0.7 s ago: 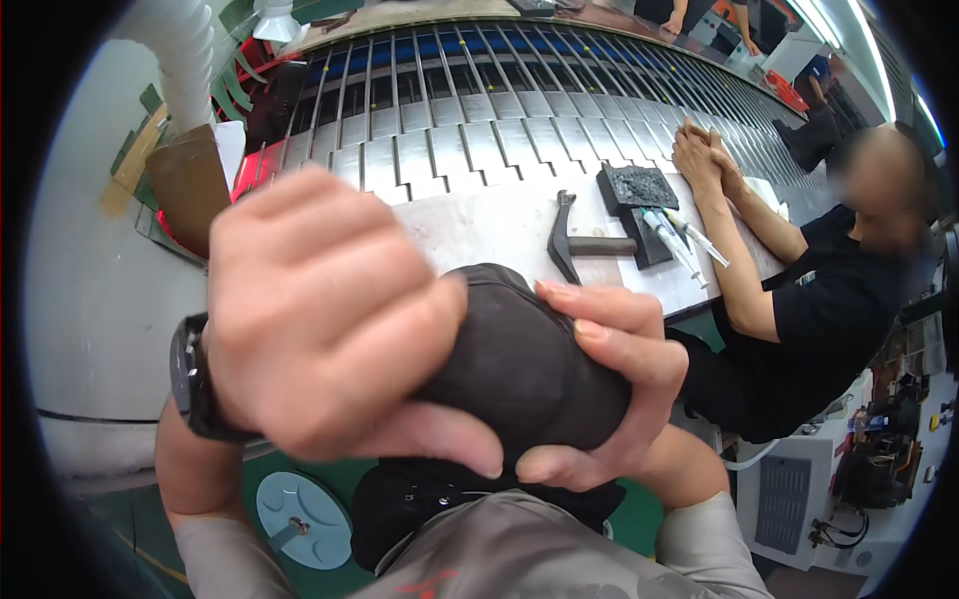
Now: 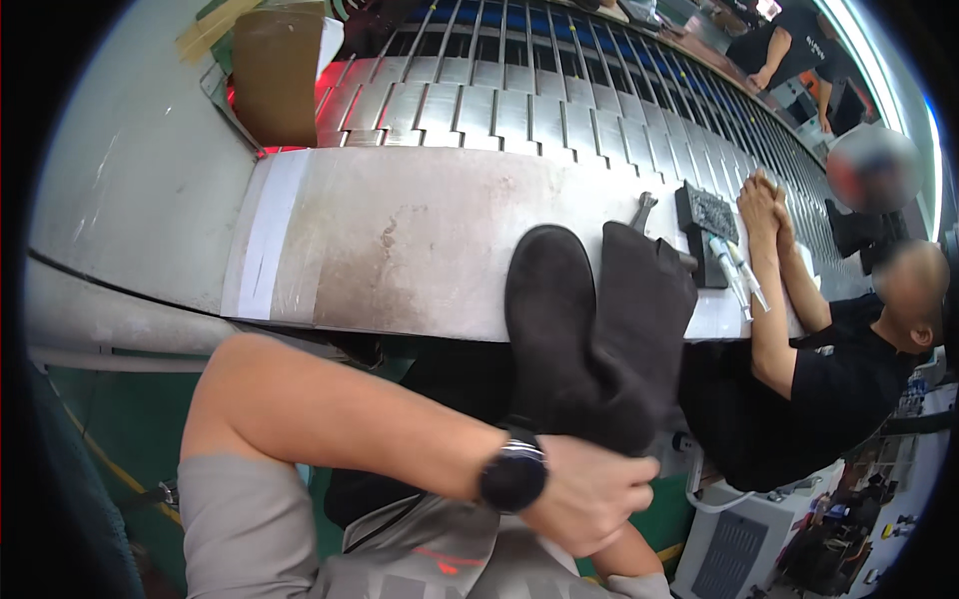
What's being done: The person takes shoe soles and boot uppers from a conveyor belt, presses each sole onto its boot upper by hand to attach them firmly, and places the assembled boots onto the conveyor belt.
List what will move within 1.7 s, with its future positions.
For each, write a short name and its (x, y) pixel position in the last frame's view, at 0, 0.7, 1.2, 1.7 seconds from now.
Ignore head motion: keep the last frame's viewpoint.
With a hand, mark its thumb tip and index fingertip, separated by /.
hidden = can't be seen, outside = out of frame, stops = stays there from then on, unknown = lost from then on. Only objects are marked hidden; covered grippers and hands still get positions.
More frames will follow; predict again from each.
left hand: (576, 521)/(600, 511) (569, 333)/(598, 190) (559, 314)/(575, 262) (554, 249)/(554, 231)
right hand: (499, 445)/(551, 382) (470, 421)/(498, 389) (489, 421)/(507, 400) (501, 446)/(513, 439)

